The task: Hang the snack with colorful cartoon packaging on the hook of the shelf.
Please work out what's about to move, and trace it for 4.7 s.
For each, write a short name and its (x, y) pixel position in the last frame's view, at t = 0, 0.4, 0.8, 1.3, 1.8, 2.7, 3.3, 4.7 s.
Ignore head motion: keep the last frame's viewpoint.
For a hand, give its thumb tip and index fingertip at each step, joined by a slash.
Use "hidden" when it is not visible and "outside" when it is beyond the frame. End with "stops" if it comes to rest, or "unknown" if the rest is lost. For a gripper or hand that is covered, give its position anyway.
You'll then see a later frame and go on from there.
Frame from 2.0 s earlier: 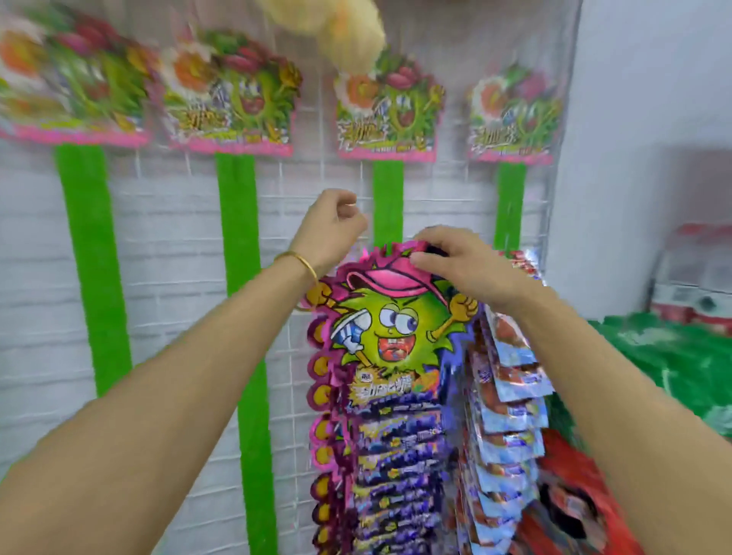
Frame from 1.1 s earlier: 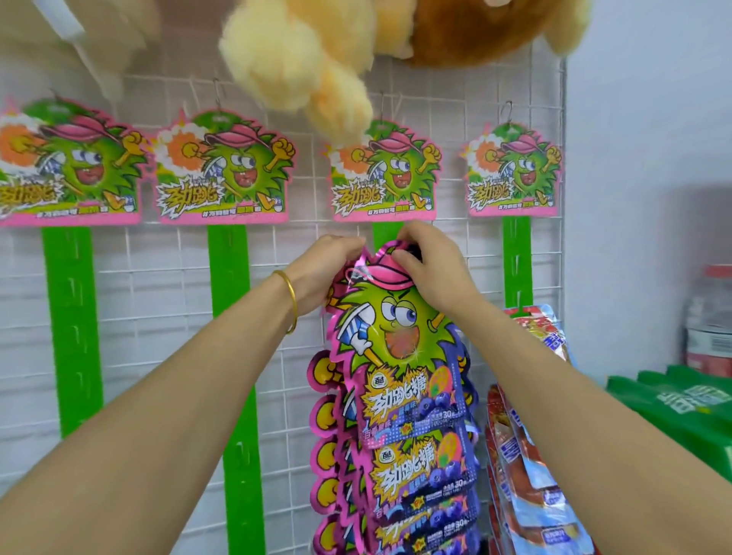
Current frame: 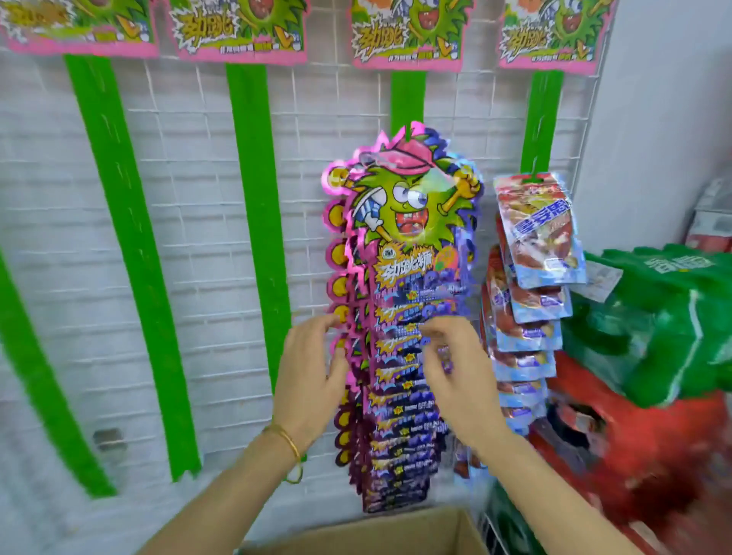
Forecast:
open cardboard box: (372, 538) outside outside outside outside stops
green and purple cartoon candy packet: hidden outside outside outside outside (272, 482) (291, 492) (293, 495)
left hand: (340, 349)/(342, 317) outside outside outside (241, 538)/outside (240, 484)/(245, 485) (273, 447)/(264, 412) (299, 436)/(279, 465)
right hand: (427, 343)/(418, 325) outside outside outside outside (296, 460)/(304, 437) (319, 462)/(323, 456) (308, 456)/(318, 474)

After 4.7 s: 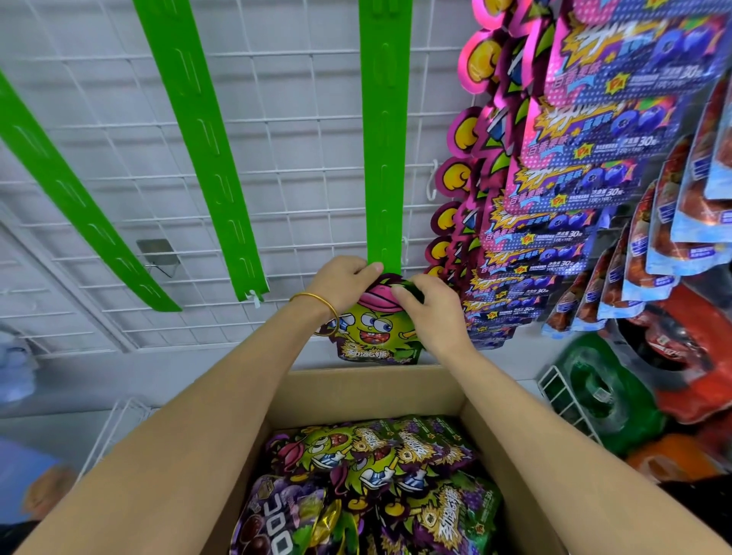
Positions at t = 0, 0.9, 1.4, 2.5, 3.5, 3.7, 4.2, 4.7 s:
green and purple cartoon candy packet: hidden hidden hidden (335, 433) (388, 314) (384, 311) (376, 302) (370, 307)
left hand: (381, 260)/(361, 288) (364, 261)/(353, 289) (337, 305)/(344, 273) (308, 388)/(307, 421) (374, 226)/(359, 225) (380, 228)/(369, 242) (376, 225)/(378, 239) (357, 254)/(362, 235)
right hand: (393, 283)/(406, 302) (380, 281)/(393, 295) (389, 299)/(399, 284) (349, 438)/(337, 427) (403, 266)/(408, 269) (398, 260)/(405, 267) (389, 239)/(403, 252) (387, 251)/(398, 259)

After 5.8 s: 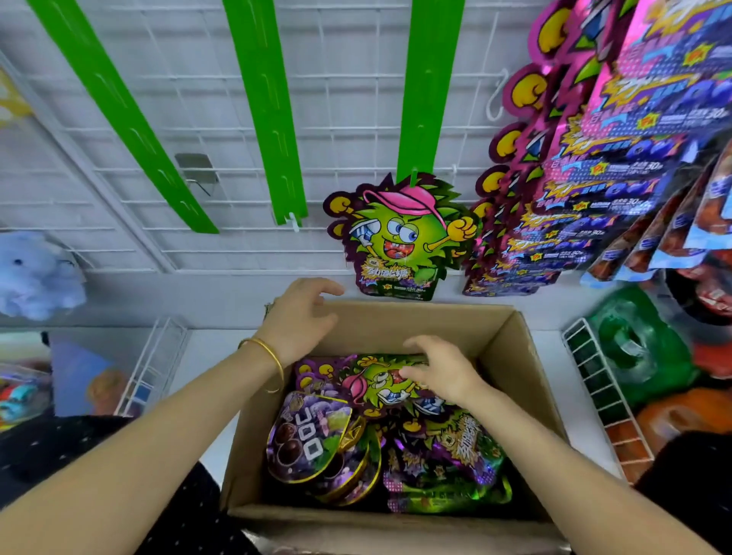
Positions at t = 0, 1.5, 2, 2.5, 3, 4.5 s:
green and purple cartoon candy packet: (397, 385) (401, 295) (426, 210) (421, 205) (409, 220) (407, 215)
green and purple cartoon candy packet: hidden (434, 381) (434, 381) (434, 381) (434, 381) (391, 376)
left hand: (332, 315)/(346, 291) (400, 218)/(393, 202) (430, 101)/(408, 135) (433, 83)/(422, 125) (387, 169)/(397, 133) (370, 354)/(372, 348)
right hand: (399, 370)/(403, 341) (417, 257)/(424, 263) (442, 145)/(442, 150) (448, 133)/(461, 147) (438, 164)/(454, 153) (383, 356)/(373, 369)

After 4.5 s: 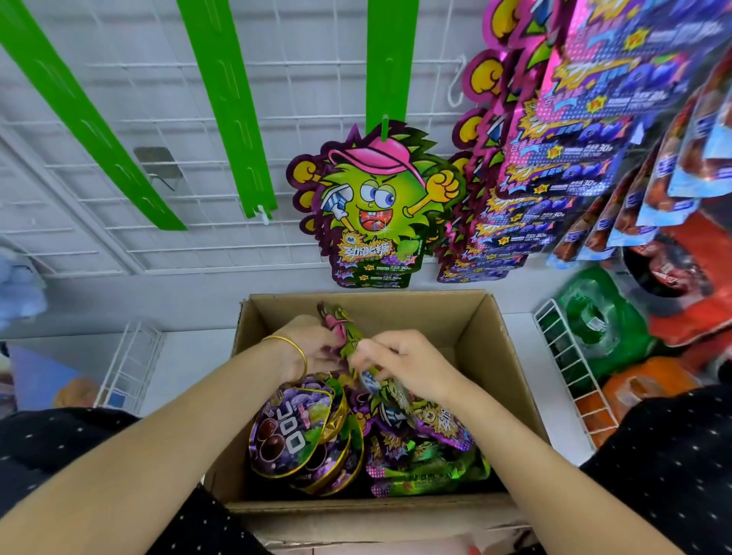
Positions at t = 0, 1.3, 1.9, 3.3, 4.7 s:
green and purple cartoon candy packet: (368, 364) (397, 151) (383, 179) (381, 167) hidden
green and purple cartoon candy packet: hidden (423, 366) (423, 366) (398, 395) (400, 176)
left hand: (348, 344)/(350, 338) (400, 10)/(396, 52) (347, 107)/(349, 62) (350, 320)/(352, 312) outside
right hand: (360, 344)/(351, 357) (413, 42)/(426, 51) (406, 94)/(420, 84) (410, 377)/(416, 380) (433, 79)/(432, 76)

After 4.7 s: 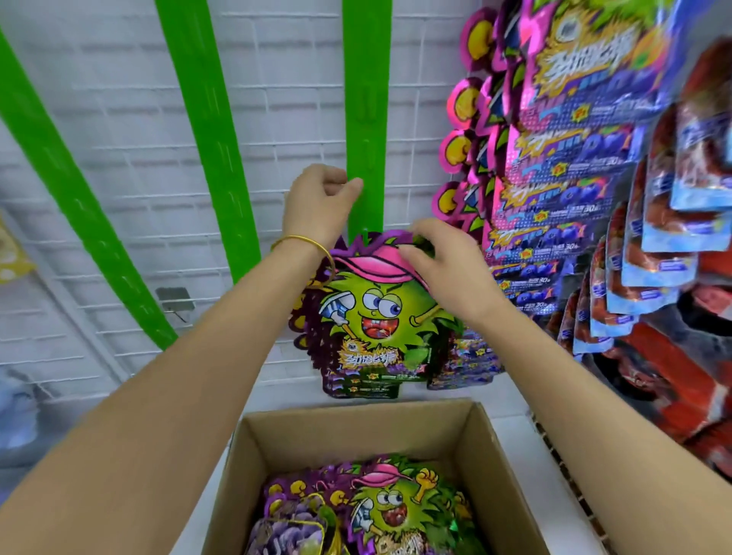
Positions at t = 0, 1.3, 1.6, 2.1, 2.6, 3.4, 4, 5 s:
green and purple cartoon candy packet: (380, 312) (372, 283) (366, 284) (365, 272) (365, 272) (365, 272) (365, 272) hidden
green and purple cartoon candy packet: (397, 513) (397, 513) (397, 513) (394, 521) (397, 526) (392, 522) (394, 473) (382, 241)
left hand: (357, 178)/(350, 181) (367, 174)/(357, 194) (324, 230)/(333, 194) (320, 419)/(335, 407) (331, 423)/(348, 415) (334, 428)/(350, 419) (362, 438)/(348, 432) (369, 124)/(357, 129)
right hand: (399, 244)/(399, 240) (381, 202)/(391, 198) (387, 220)/(401, 195) (390, 523)/(399, 482) (410, 522)/(455, 480) (402, 536)/(451, 515) (439, 487)/(430, 466) (388, 154)/(395, 153)

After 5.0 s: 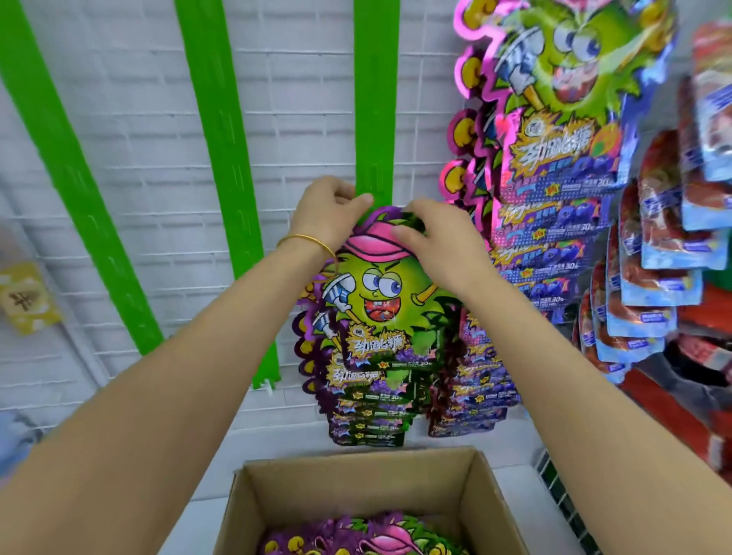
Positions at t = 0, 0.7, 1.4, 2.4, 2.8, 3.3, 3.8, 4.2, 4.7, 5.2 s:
green and purple cartoon candy packet: (383, 295) (376, 286) (380, 283) (370, 278) stops
green and purple cartoon candy packet: hidden hidden hidden outside outside outside outside (378, 492) (418, 354) (402, 329)
left hand: (372, 194)/(362, 197) (364, 176)/(356, 204) (362, 176)/(362, 194) (315, 426)/(331, 399) (321, 470)/(336, 451) (331, 472)/(342, 458) (352, 493)/(351, 452) (363, 423)/(369, 426) (360, 254)/(323, 221) (331, 245)/(325, 218)
right hand: (389, 221)/(395, 219) (385, 208)/(401, 206) (381, 197)/(396, 190) (423, 424)/(415, 403) outside/(438, 537) (434, 553)/(435, 543) (432, 497)/(429, 490) (411, 437)/(401, 414) (414, 279)/(411, 277) (403, 260)/(407, 265)

